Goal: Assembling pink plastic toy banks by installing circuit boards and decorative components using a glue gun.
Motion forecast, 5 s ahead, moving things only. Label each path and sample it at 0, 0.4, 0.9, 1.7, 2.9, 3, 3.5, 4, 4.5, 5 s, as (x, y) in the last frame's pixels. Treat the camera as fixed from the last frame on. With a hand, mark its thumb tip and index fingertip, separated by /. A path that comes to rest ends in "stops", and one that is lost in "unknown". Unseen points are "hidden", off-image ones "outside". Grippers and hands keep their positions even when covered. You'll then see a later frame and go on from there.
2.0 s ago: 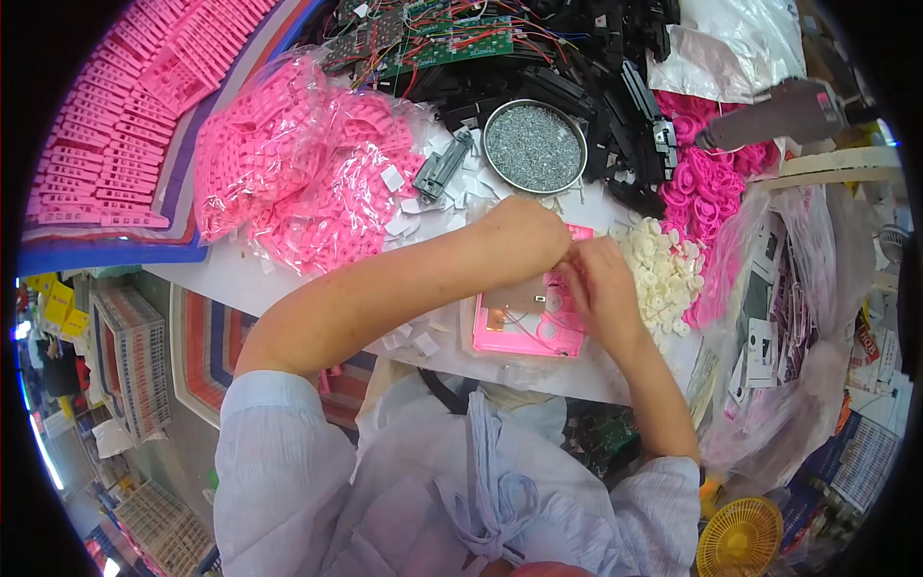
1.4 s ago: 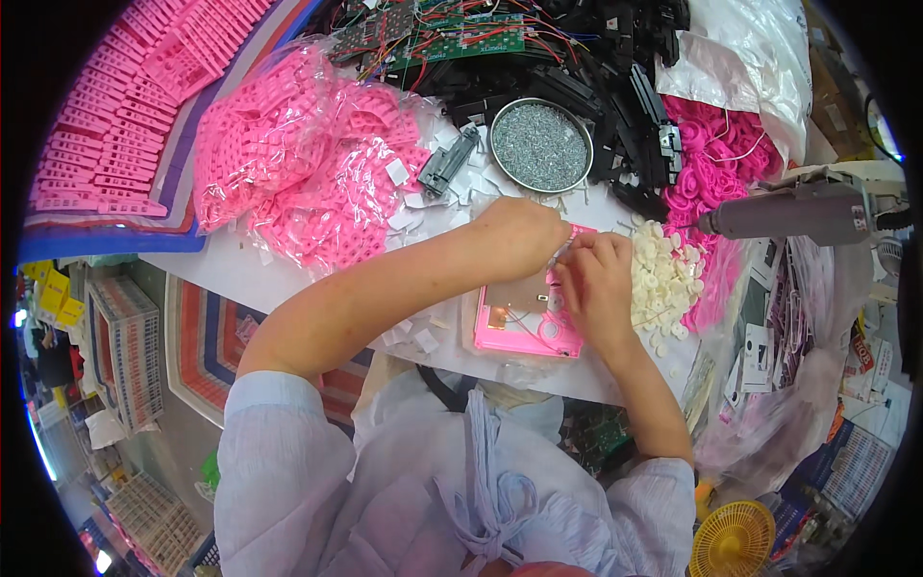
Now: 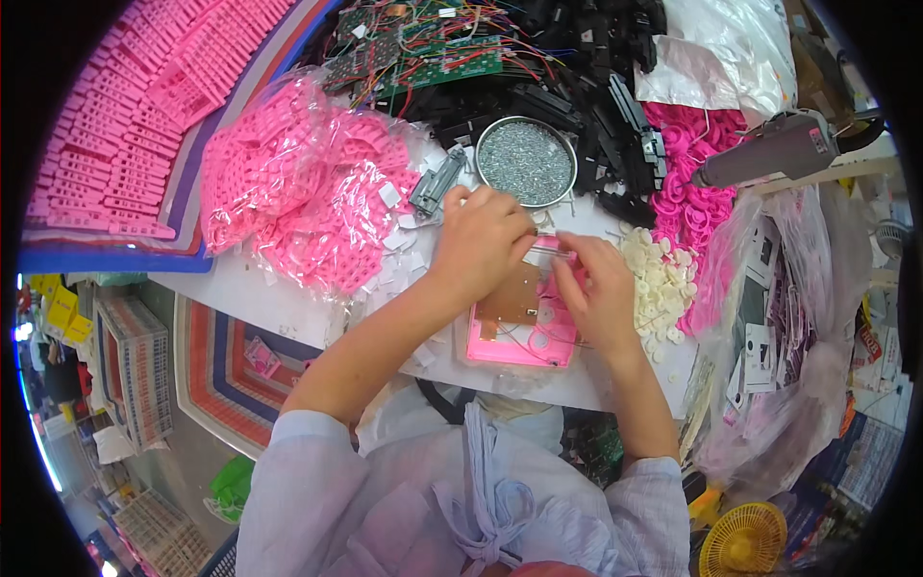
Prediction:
black plastic roller housing: hidden hidden hidden (623, 216) (522, 291) (514, 292) (503, 300) (506, 299) (525, 287) (525, 287)
gray electric screwdriver: (769, 151) (769, 151) (769, 151) (769, 151) (769, 151) (769, 151) (769, 151) (769, 151) (705, 118) (713, 188)
left hand: (528, 241)/(524, 234) (523, 259)/(522, 253) (521, 261)/(519, 254) (508, 262)/(510, 257) (501, 283)/(497, 276) (504, 277)/(498, 271) (509, 279)/(501, 272) (511, 278)/(503, 271) (534, 170)/(523, 165) (553, 198)/(544, 193)
right hand: (557, 265)/(559, 246) (543, 279)/(541, 246) (545, 292)/(541, 264) (620, 242)/(636, 215) (535, 311)/(526, 272) (534, 313)/(524, 275) (537, 318)/(527, 283) (536, 319)/(532, 289) (664, 140)/(684, 77) (647, 189)/(655, 148)

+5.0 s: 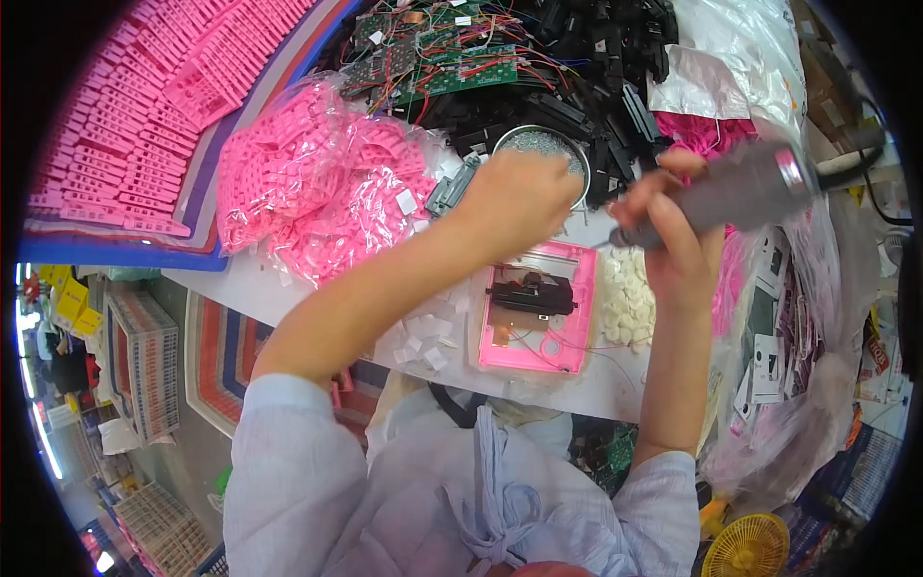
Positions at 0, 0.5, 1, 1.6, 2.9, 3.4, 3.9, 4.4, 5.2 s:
black plastic roller housing: (532, 296) (532, 296) (531, 293) (519, 294) (541, 257) (543, 255) (532, 253) (532, 253) (564, 252)
gray electric screwdriver: (721, 195) (729, 359) (727, 360) (679, 325) (787, 85) (787, 85) (694, 263) (728, 261) (702, 240)
left hand: (563, 206)/(554, 200) (537, 328)/(539, 320) (530, 328)/(531, 292) (519, 322)/(517, 285) (524, 308)/(512, 253) (524, 311)/(530, 259) (533, 175)/(530, 170) (554, 273)/(550, 268) (557, 279)/(557, 257)
right hand: (655, 197)/(663, 156) (625, 368)/(648, 312) (621, 355)/(641, 302) (555, 302)/(576, 268) (576, 244)/(584, 241) (572, 283)/(573, 251) (636, 319)/(650, 183) (649, 243)/(660, 207) (616, 223)/(636, 206)

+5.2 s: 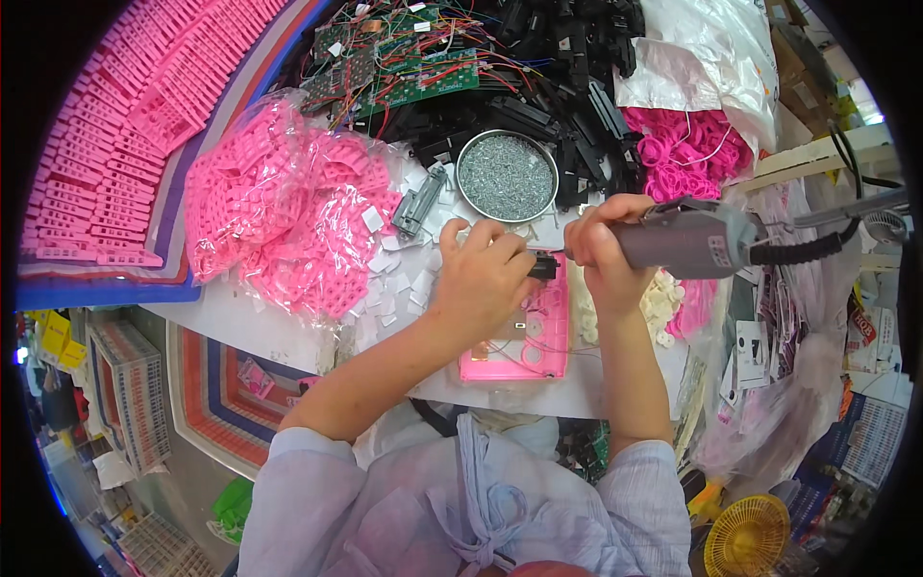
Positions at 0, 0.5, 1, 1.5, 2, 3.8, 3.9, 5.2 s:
pink toy bank panel with circuit board: (519, 319) (519, 319) (303, 388) hidden hidden hidden hidden hidden
black plastic roller housing: (537, 267) (547, 275) (258, 348) hidden hidden hidden hidden hidden
gray electric screwdriver: (678, 242) (631, 229) (749, 179) stops
magenta plastic ring knob: hidden hidden hidden (695, 259) (527, 323) stops
left hand: (532, 287)/(531, 264) (529, 283)/(534, 258) (264, 370)/(252, 325) (366, 368)/(362, 348) (519, 328)/(516, 311) (503, 352)/(505, 315) (500, 355)/(505, 321) (205, 112)/(189, 107)
right hand: (589, 229)/(609, 211) (548, 229)/(560, 221) (693, 225)/(700, 225) (689, 240)/(687, 245) (553, 338)/(557, 329) (553, 321)/(559, 300) (552, 328)/(557, 306) (635, 320)/(638, 313)

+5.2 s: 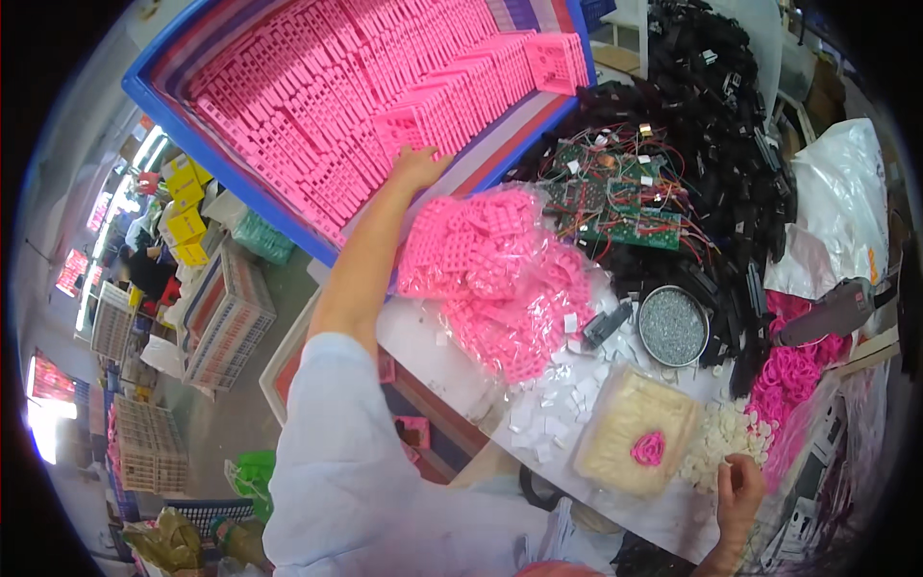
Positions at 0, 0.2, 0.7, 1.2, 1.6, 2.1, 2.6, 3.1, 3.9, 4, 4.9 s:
pink toy bank panel: hidden (407, 129) (371, 126) (534, 366) (653, 411) (658, 428) (704, 442) (700, 447) (646, 420) stops
cartoon printed faceplate card: hidden hidden hidden hidden (825, 522) (652, 439) (693, 452) (690, 456) (631, 422) (630, 422) (631, 431)
left hand: (449, 159)/(433, 146) (439, 141)/(420, 130) (390, 109)/(373, 95) (486, 335)/(499, 321) (618, 388)/(624, 365) (640, 424)/(644, 400) (583, 437)/(565, 444) (584, 452)/(561, 457) (615, 438)/(615, 355) (604, 433)/(616, 356) (615, 437)/(605, 362)
right hand: (723, 470)/(727, 465) (721, 491)/(725, 488) (729, 499)/(732, 498) (792, 525)/(801, 517) (820, 533)/(824, 525) (670, 457)/(706, 421) (708, 483)/(743, 443) (700, 487)/(742, 447) (640, 456)/(687, 414) (639, 456)/(689, 413) (644, 465)/(683, 411)

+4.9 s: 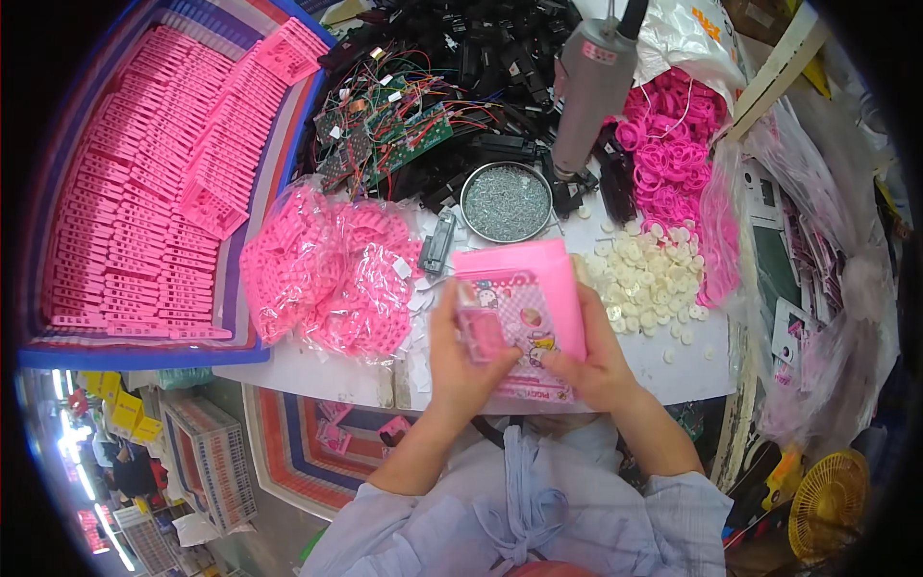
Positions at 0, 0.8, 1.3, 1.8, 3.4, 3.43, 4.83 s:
pink toy bank panel: (519, 317) (495, 307) (496, 296) (491, 294) (540, 320) (543, 321) (538, 312)
cartoon printed faceplate card: (511, 330) (492, 317) (485, 308) (482, 302) hidden hidden hidden
left hand: (506, 343)/(445, 283) (416, 288)/(447, 284) (441, 295)/(443, 272) (494, 334)/(412, 274) (503, 336)/(507, 314) (509, 340)/(513, 317) (556, 374)/(551, 358)
right hand: (540, 357)/(549, 278) (549, 382)/(550, 314) (535, 384)/(532, 322) (536, 376)/(536, 326) (579, 319)/(573, 277) (581, 321)/(575, 279) (573, 366)/(560, 342)

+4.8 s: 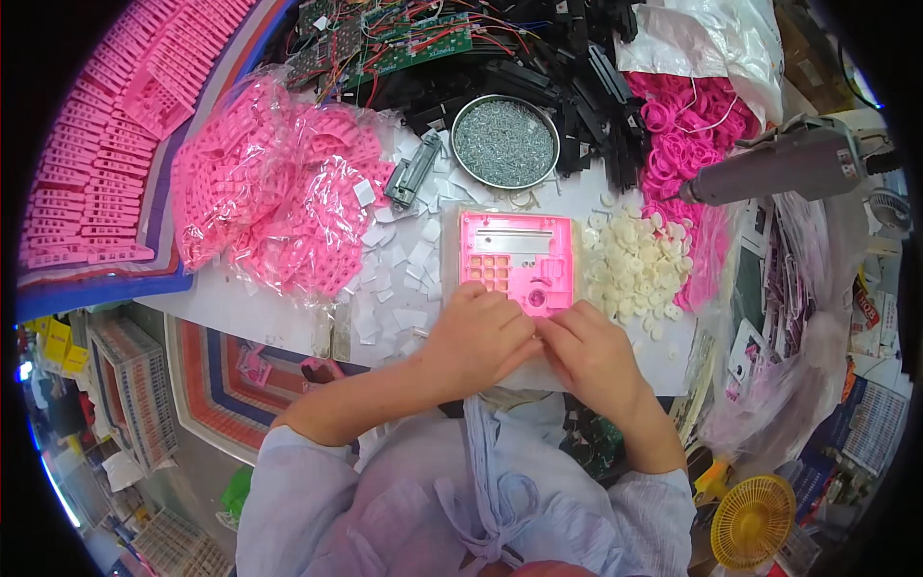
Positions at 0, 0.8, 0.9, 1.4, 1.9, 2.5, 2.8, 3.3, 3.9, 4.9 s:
gray electric screwdriver: (779, 167) (779, 167) (779, 167) (779, 167) (753, 150) (734, 360) (729, 363) (742, 359) (642, 323) (744, 196)
left hand: (527, 348)/(526, 331) (514, 338)/(519, 312) (514, 337)/(517, 312) (513, 172)/(507, 163) (510, 138)/(494, 144) (537, 338)/(543, 328) (538, 346)/(547, 329) (527, 361)/(538, 306) (506, 359)/(521, 316) (358, 37)/(347, 36)
right hand: (548, 344)/(541, 317) (548, 297)/(550, 285) (547, 295)/(548, 282) (547, 292)/(556, 279) (708, 164)/(716, 114) (658, 382)/(662, 331) (655, 394)/(657, 340) (676, 365)/(688, 313) (552, 312)/(564, 297) (673, 201)/(714, 156)

